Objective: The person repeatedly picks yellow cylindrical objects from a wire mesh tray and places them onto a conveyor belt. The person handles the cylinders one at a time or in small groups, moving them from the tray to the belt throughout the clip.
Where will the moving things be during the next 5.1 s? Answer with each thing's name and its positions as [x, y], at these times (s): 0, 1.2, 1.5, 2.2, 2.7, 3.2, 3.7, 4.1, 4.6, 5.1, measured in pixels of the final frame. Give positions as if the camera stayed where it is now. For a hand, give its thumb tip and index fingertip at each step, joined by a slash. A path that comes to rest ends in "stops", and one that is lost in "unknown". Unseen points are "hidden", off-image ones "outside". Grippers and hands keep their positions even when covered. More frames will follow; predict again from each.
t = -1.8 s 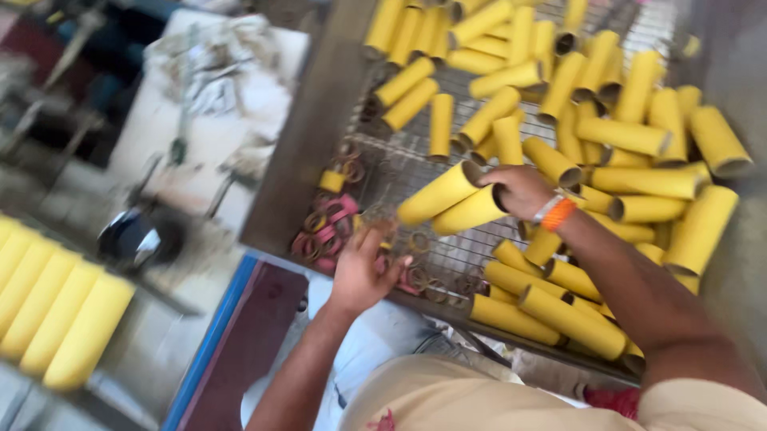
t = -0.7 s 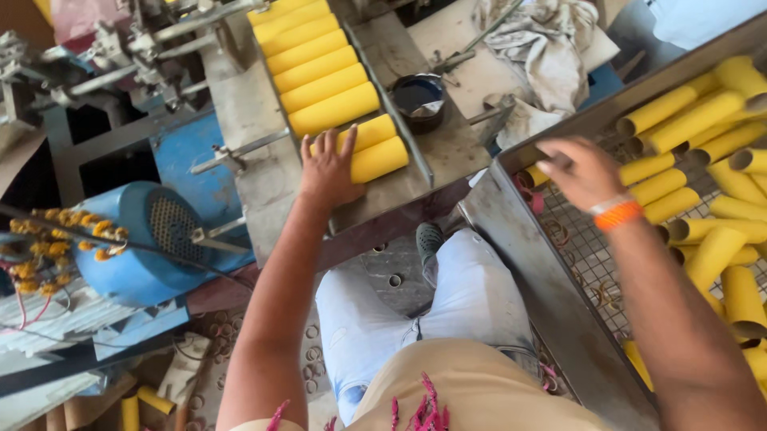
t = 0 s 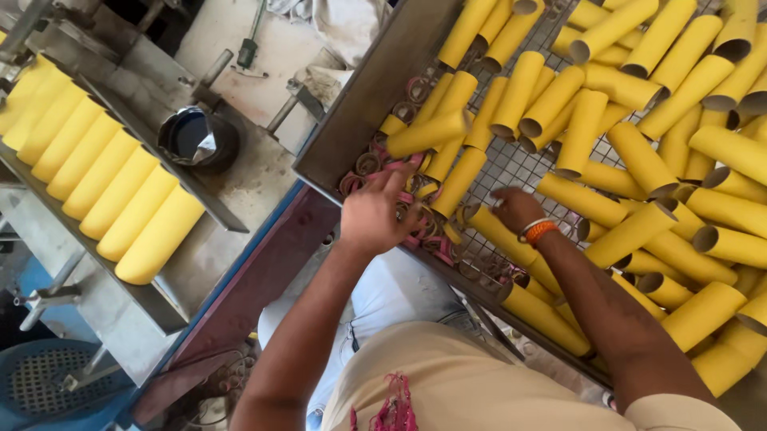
pair of yellow cardboard tubes: [439, 129] [456, 107] [457, 110] [453, 99] [429, 113] [140, 265] [153, 223] [135, 193] stops
yellow cardboard tube: [501, 235] [522, 170] [517, 170] [507, 175] [496, 176] [319, 136] [196, 268] [173, 224] stops
left hand: [418, 207]/[410, 163] [450, 147]/[436, 126] [444, 142]/[430, 130] [435, 120]/[433, 113] [387, 121]/[397, 103] [106, 324]/[98, 311] [120, 267]/[127, 256] [151, 238]/[144, 220] [414, 152]/[423, 134] [407, 110]/[406, 110]
right hand: [491, 211]/[494, 197] [547, 181]/[545, 169] [547, 165]/[540, 155] [546, 171]/[538, 161] [520, 156]/[518, 149] [378, 107]/[374, 68] [225, 231]/[208, 221] [458, 168]/[460, 153] [477, 226]/[472, 191] [479, 207]/[467, 188]

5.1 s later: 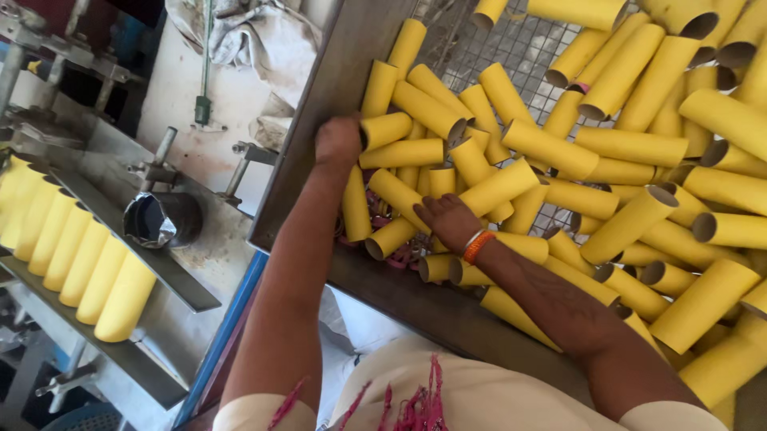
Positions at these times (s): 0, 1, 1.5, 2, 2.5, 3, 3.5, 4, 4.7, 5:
pair of yellow cardboard tubes: [393, 141] [405, 152] [320, 239] [109, 364] [132, 334] [118, 317] [51, 369] [51, 369] [51, 369] hidden
pair of yellow cardboard tubes: [453, 195] [487, 214] [446, 236] [252, 291] [243, 314] [226, 312] [191, 318] [181, 291] [177, 292] [147, 294]
left hand: [350, 130]/[351, 129] [358, 170]/[362, 161] [277, 244]/[286, 233] [91, 414]/[76, 412] [110, 374]/[101, 368] [104, 367]/[102, 352] [150, 415]/[101, 397] [180, 363]/[125, 352] [126, 337]/[107, 326] [177, 334]/[159, 322]
right hand: [432, 224]/[416, 206] [528, 208]/[512, 202] [478, 226]/[454, 226] [249, 299]/[225, 304] [225, 318]/[203, 330] [203, 321]/[184, 332] [172, 314]/[156, 316] [215, 279]/[202, 271] [298, 250]/[289, 236] [366, 213]/[363, 199]

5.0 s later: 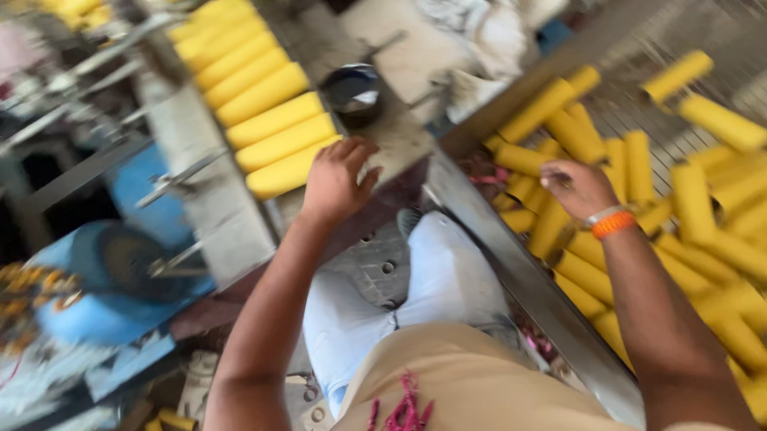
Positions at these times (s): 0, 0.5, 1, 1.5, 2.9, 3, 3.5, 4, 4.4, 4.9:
yellow cardboard tube: [536, 111] [536, 111] [576, 113] [581, 111] [255, 180] [219, 184] [219, 184] hidden hidden hidden
pair of yellow cardboard tubes: hidden [567, 166] [573, 168] [578, 169] [381, 159] [370, 153] [329, 158] [302, 140] stops
left hand: [377, 172]/[375, 152] [535, 195]/[543, 179] [567, 127]/[580, 116] [577, 122]/[575, 121] [259, 184]/[228, 172] [291, 202]/[253, 183] [311, 201]/[305, 184] [479, 241]/[486, 212] [568, 281]/[565, 269] [553, 305]/[551, 285]
right hand: [542, 182]/[542, 171] [591, 191]/[612, 178] [584, 181]/[624, 172] [596, 178]/[629, 170] [406, 133]/[404, 94] [395, 130]/[391, 93] [344, 140]/[338, 121] [578, 230]/[586, 227] [588, 298]/[578, 289] [571, 245]/[584, 220]

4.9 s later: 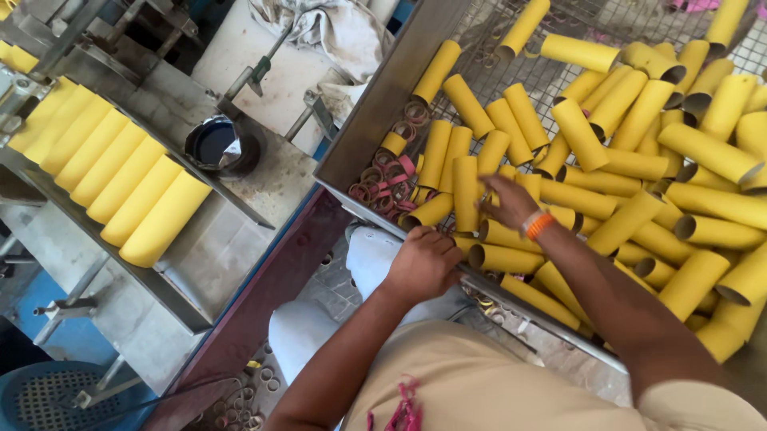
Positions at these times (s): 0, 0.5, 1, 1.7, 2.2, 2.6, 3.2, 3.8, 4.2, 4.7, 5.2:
pair of yellow cardboard tubes: [445, 156] [445, 156] [445, 156] [443, 170] [435, 167] [342, 168] [170, 194] [169, 182] [140, 163] [140, 163] hidden
pair of yellow cardboard tubes: [478, 177] [478, 177] [500, 160] [492, 148] [479, 163] [450, 110] [257, 206] [244, 209] [191, 202] [203, 195] [168, 196]
left hand: [465, 278]/[457, 260] [454, 223]/[444, 213] [456, 212]/[453, 205] [456, 142]/[450, 133] [424, 142]/[428, 138] [277, 210]/[273, 189] [112, 239]/[111, 231] [126, 241]/[123, 228] [190, 237]/[143, 219] [206, 248]/[166, 226] [442, 180]/[441, 152]
right hand: [478, 206]/[481, 179] [464, 153]/[457, 124] [470, 154]/[477, 129] [479, 144]/[482, 136] [484, 142]/[488, 131] [488, 74]/[487, 65] [315, 128]/[301, 102] [274, 146]/[262, 120] [208, 150]/[192, 132] [357, 133]/[352, 115] [516, 169]/[521, 152]

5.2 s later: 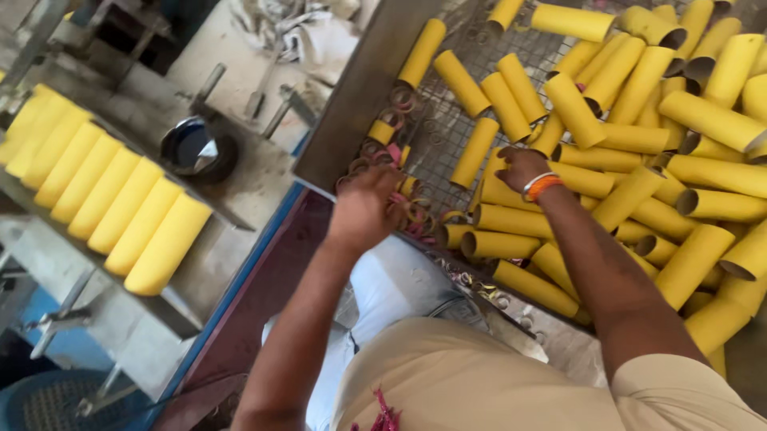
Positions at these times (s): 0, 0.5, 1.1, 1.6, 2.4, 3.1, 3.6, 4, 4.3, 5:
pair of yellow cardboard tubes: [509, 206] [523, 212] [427, 167] [175, 248] [141, 252] [141, 252] [141, 252] hidden hidden hidden
pair of yellow cardboard tubes: [483, 160] [483, 160] [483, 160] [483, 160] [483, 160] [481, 148] [390, 151] [207, 258] [190, 251] [163, 255]
left hand: [406, 203]/[404, 175] [428, 209]/[412, 193] [389, 244]/[351, 179] [204, 296]/[146, 269] [388, 236]/[369, 198] [421, 216]/[403, 190] [214, 219]/[211, 202] [228, 286]/[167, 258] [212, 288]/[165, 270] [423, 230]/[412, 201]
right hand: [498, 173]/[502, 155] [468, 221]/[470, 214] [482, 145]/[454, 125] [191, 220]/[166, 215] [486, 217]/[479, 192] [464, 161]/[468, 154] [437, 119]/[424, 114] [237, 213]/[218, 211] [241, 189]/[227, 183] [484, 239]/[477, 225]

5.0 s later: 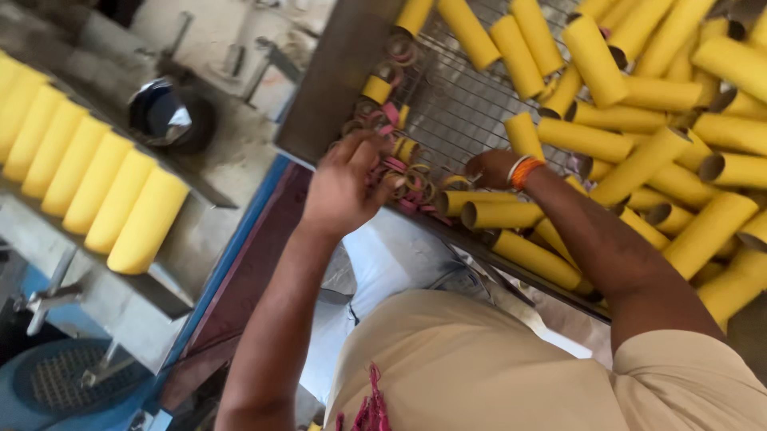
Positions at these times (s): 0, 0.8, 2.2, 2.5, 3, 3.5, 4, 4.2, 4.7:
pair of yellow cardboard tubes: [489, 208] [453, 167] [149, 218] [149, 218] [149, 218] [149, 218] hidden hidden hidden
pair of yellow cardboard tubes: hidden hidden hidden [564, 156] [553, 153] [576, 139] [326, 164] [195, 223] [174, 228]
left hand: [397, 183]/[385, 150] [395, 175]/[378, 138] [250, 216]/[203, 194] [458, 180]/[445, 139] [447, 177]/[441, 151] [430, 173]/[419, 151] [302, 234]/[234, 184] [247, 275]/[151, 243] [218, 252]/[161, 240]
right hand: [475, 189]/[468, 174] [486, 136]/[468, 131] [495, 123]/[495, 108] [543, 141]/[550, 113] [503, 131]/[495, 121] [536, 139]/[535, 137] [412, 66]/[407, 59] [240, 130]/[229, 121] [177, 179]/[169, 166]

